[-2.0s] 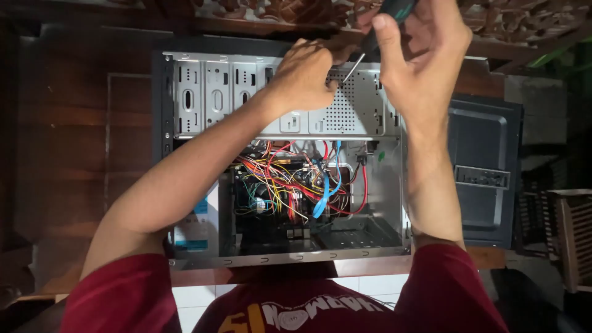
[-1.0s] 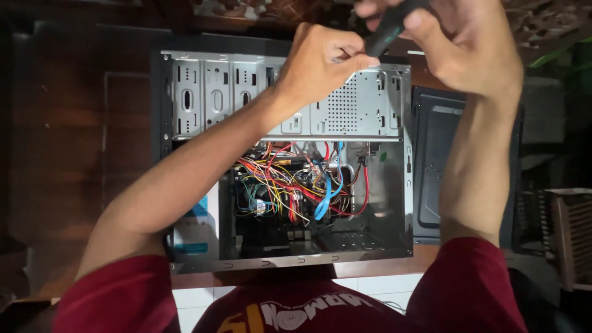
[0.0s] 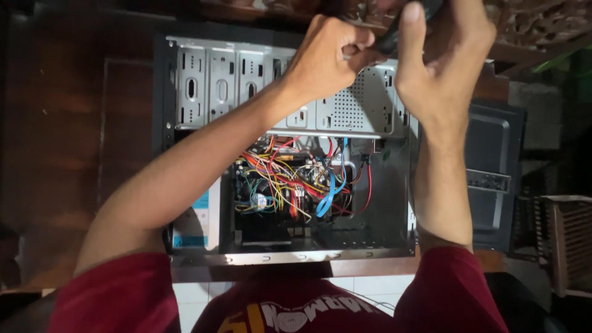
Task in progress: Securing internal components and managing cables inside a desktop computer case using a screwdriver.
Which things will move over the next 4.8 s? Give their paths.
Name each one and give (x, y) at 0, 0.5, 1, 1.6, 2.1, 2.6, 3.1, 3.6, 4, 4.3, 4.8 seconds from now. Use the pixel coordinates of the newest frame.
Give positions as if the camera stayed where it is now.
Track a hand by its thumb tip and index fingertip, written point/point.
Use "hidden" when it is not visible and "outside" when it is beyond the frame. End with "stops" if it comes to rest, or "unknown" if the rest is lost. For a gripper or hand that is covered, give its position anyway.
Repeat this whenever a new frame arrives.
black and green screwdriver: (390, 39) (388, 37) (402, 27) (466, 44) (451, 102) (446, 101) (425, 100) (417, 97) (416, 107) (403, 101) (402, 96)
left hand: (390, 53)/(363, 64) (389, 54)/(365, 63) (382, 54)/(370, 63) (360, 82)/(368, 57) (357, 79)/(355, 78) (358, 79)/(352, 82) (360, 84)/(347, 80) (355, 88)/(338, 87) (352, 85)/(340, 86) (354, 85)/(333, 94) (349, 84)/(339, 93)
right hand: (418, 9)/(416, 5) (405, 11)/(415, 18) (401, 15)/outside (495, 30)/outside (445, 90)/(487, 74) (434, 86)/(470, 73) (402, 99)/(479, 64) (415, 97)/(439, 65) (429, 108)/(437, 62) (402, 95)/(415, 67) (399, 91)/(410, 58)

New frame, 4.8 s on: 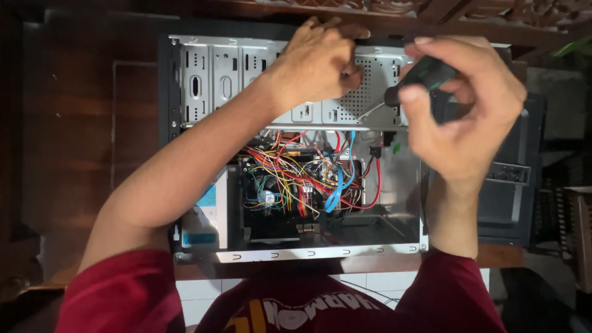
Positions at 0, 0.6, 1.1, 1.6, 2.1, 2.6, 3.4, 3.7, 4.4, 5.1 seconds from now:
black and green screwdriver: (409, 85) (452, 39) (440, 39) (412, 35) (394, 28) (403, 22) (435, 33) (413, 31) (405, 29) (403, 29)
left hand: (355, 77)/(345, 86) (363, 49)/(354, 69) (360, 51)/(356, 70) (342, 103)/(362, 65) (339, 127)/(363, 64) (349, 117)/(351, 73) (352, 106)/(361, 70) (351, 113)/(358, 72) (360, 142)/(360, 54) (360, 144)/(360, 56)
right hand: (405, 80)/(417, 44) (471, 31)/outside (454, 33)/outside (409, 28)/outside (406, 11)/(417, 11) outside/(451, 11) (432, 32)/outside (414, 31)/(440, 7) (399, 27)/outside outside/(453, 22)

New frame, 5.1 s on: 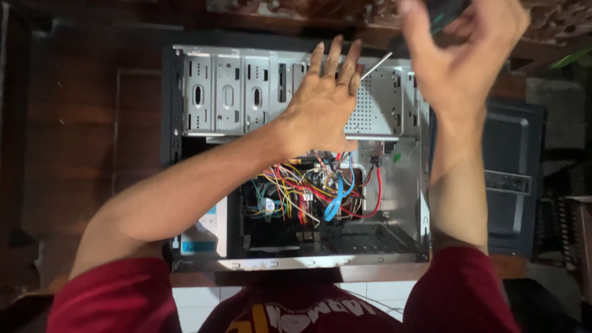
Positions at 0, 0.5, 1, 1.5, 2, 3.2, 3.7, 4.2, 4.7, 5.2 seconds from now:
black and green screwdriver: (403, 41) (456, 53) (511, 65) (430, 199) hidden hidden hidden hidden hidden hidden
bundle of multicoloured power cables with white connectors: (289, 179) (289, 179) (289, 179) (289, 179) (289, 179) (289, 179) (289, 179) (278, 178) (274, 170) (281, 171)
left hand: (361, 152)/(360, 65) (359, 152)/(360, 64) (356, 152)/(363, 63) (358, 150)/(363, 65) (357, 151)/(360, 66) (347, 151)/(355, 61) (358, 96)/(341, 77) (353, 93)/(347, 98) (353, 88)/(334, 99) (354, 98)/(343, 106)

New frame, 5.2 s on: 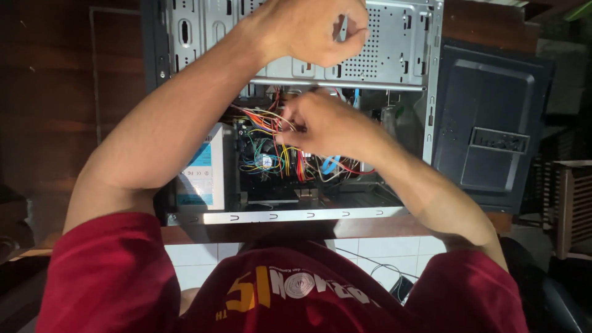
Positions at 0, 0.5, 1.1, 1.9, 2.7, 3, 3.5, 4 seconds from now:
bundle of multicoloured power cables with white connectors: (278, 126) (277, 127) (269, 129) (275, 131) (286, 142) (283, 139) (288, 146) (289, 143)
left hand: (360, 35)/(348, 46) (362, 32)/(348, 43) (360, 49)/(340, 58) (285, 99)/(287, 116) (267, 151)/(273, 125) (261, 131)/(267, 117) (268, 123)/(277, 106) (261, 131)/(272, 121)
right hand: (276, 142)/(287, 140) (298, 140)/(295, 140) (280, 153)/(286, 157) (294, 155)/(314, 162) (301, 137)/(296, 132) (297, 128)/(305, 129) (279, 127)/(296, 122) (278, 123)/(296, 115)

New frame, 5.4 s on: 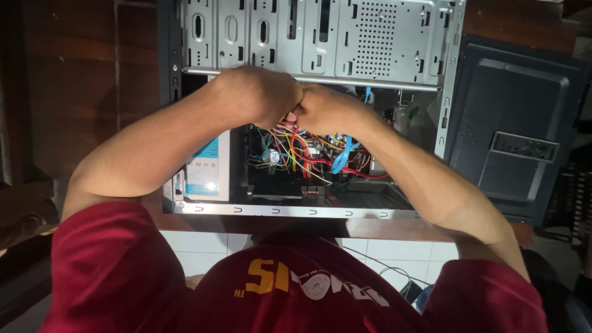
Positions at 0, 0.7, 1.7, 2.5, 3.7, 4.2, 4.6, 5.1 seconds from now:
bundle of multicoloured power cables with white connectors: (294, 135) (291, 132) (292, 133) (289, 130) (279, 133) (279, 133) (276, 134) (274, 134)
left hand: (268, 117)/(275, 122) (265, 127)/(268, 128) (271, 124)/(271, 120) (264, 134)/(263, 128) (257, 130)/(259, 127) (254, 115)/(270, 114) (260, 128)/(267, 117) (256, 127)/(264, 119)
right hand: (298, 111)/(289, 116) (291, 115)/(303, 118) (298, 119)/(306, 118) (321, 134)/(305, 118) (299, 106)/(288, 110) (286, 107)/(279, 121) (275, 131)/(274, 130) (270, 112)/(270, 113)

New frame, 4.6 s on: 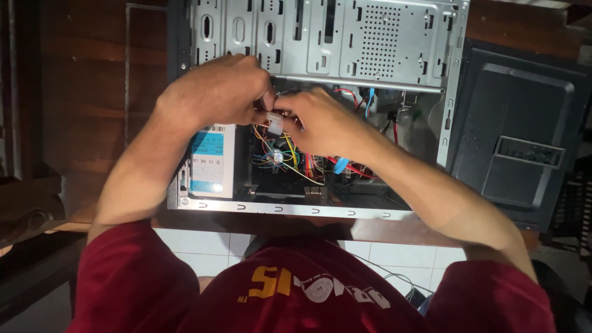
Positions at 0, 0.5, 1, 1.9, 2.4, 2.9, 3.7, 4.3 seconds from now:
bundle of multicoloured power cables with white connectors: (279, 131) (277, 131) (273, 123) (283, 122) (289, 117) (284, 120) (289, 127) (289, 129)
left hand: (264, 125)/(271, 114) (260, 124)/(268, 117) (264, 112)/(275, 105) (268, 112)/(293, 100) (276, 112)/(271, 114) (280, 112)/(265, 114) (291, 113)/(284, 110) (288, 110)/(275, 111)
right hand: (278, 128)/(277, 127) (274, 110)/(274, 111) (276, 142)/(275, 102) (307, 119)/(310, 119) (319, 64)/(309, 79) (293, 140)/(294, 132) (310, 169)/(308, 161) (309, 153)/(306, 155)

